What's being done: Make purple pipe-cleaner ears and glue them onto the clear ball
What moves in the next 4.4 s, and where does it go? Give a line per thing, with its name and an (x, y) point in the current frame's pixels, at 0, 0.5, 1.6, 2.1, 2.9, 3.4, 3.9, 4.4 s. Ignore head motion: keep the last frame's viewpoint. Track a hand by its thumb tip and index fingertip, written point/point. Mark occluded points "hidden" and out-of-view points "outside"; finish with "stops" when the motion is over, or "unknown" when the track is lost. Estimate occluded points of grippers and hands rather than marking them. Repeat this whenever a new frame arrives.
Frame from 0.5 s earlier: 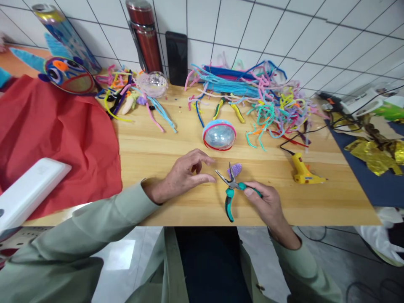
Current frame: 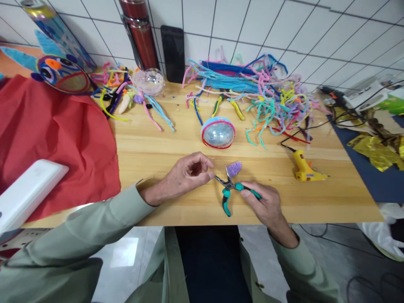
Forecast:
left hand: (214, 174)/(209, 171) (212, 175)/(210, 175) (219, 183)/(220, 181) (218, 183)/(212, 182) (215, 174)/(221, 170) (220, 177)/(212, 180) (225, 178)/(211, 182) (233, 174)/(217, 184)

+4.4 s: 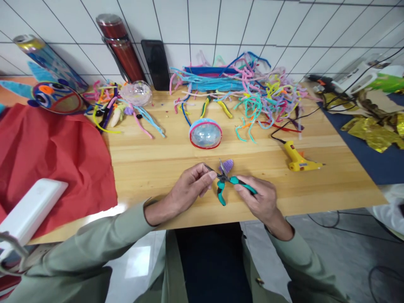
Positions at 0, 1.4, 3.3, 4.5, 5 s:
teal-handled needle-nose pliers: (225, 180) (227, 180) (244, 171) (350, 215) (342, 218)
yellow hot glue gun: (299, 161) (299, 161) (299, 161) (305, 163) (316, 156)
left hand: (219, 173)/(207, 184) (211, 173)/(214, 172) (169, 99)/(164, 101) (285, 158)/(288, 160) (302, 149)/(306, 150)
right hand: (235, 184)/(229, 179) (236, 183)/(230, 178) (250, 178)/(249, 175) (363, 224)/(336, 228) (349, 222)/(330, 225)

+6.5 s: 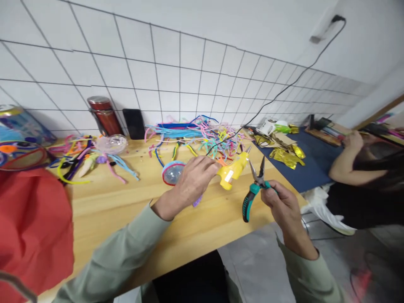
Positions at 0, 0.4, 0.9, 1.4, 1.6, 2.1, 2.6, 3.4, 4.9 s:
teal-handled needle-nose pliers: (259, 184) (260, 205) (249, 206) (252, 205) (251, 206) (246, 206) (244, 209) (247, 207) (248, 211)
yellow hot glue gun: (232, 171) (236, 180) (234, 184) (235, 189) (234, 190) (234, 191) (234, 192) (233, 193) (234, 196)
left hand: (214, 170)/(219, 169) (219, 179)/(222, 179) (216, 184)/(221, 183) (217, 188)/(221, 189) (216, 188)/(221, 190) (217, 189)/(222, 191) stops
right hand: (264, 188)/(258, 191) (265, 208)/(261, 213) (254, 209)/(250, 213) (257, 208)/(256, 216) (256, 209)/(257, 219) (251, 209)/(252, 219) (250, 212)/(252, 222) (253, 211)/(255, 220) (254, 213)/(260, 225)

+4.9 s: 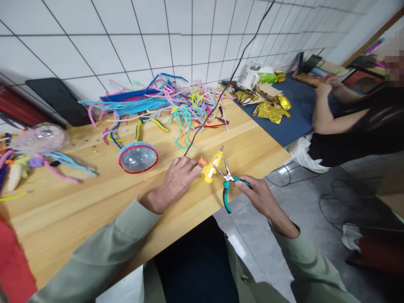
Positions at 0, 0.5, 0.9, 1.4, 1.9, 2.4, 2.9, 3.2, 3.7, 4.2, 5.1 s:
teal-handled needle-nose pliers: (229, 179) (234, 174) (231, 178) (234, 178) (237, 178) (239, 179) (240, 179) (241, 179) (245, 185) (236, 179) (236, 182)
left hand: (194, 167)/(200, 167) (194, 168)/(200, 170) (194, 169)/(201, 171) (195, 171)/(201, 172) (197, 171)/(201, 175) (199, 174)/(201, 176) (200, 174)/(202, 177) (202, 174)/(203, 177) (198, 171)/(201, 173) stops
right hand: (235, 181)/(242, 190) (240, 176)/(247, 186) (237, 179)/(245, 189) (240, 179)/(248, 189) (242, 179)/(250, 189) (244, 179)/(253, 188) (245, 180)/(248, 187) (245, 180)/(248, 187) (249, 186)/(252, 193) (240, 181)/(247, 191) (240, 185)/(246, 194)

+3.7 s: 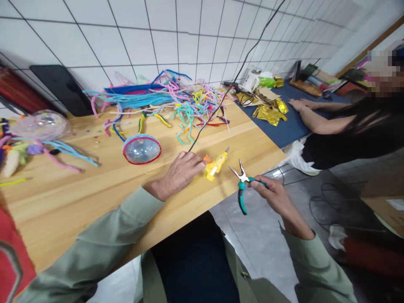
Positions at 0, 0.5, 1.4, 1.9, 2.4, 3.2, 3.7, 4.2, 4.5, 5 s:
teal-handled needle-nose pliers: (244, 180) (236, 174) (235, 177) (238, 177) (239, 175) (239, 173) (241, 171) (237, 170) (238, 169) (236, 173)
right hand: (249, 181)/(250, 189) (240, 176)/(246, 186) (239, 180)/(244, 189) (242, 178)/(246, 187) (243, 176)/(249, 186) (245, 173)/(245, 182) (246, 173)/(245, 181) (243, 175)/(244, 182) stops

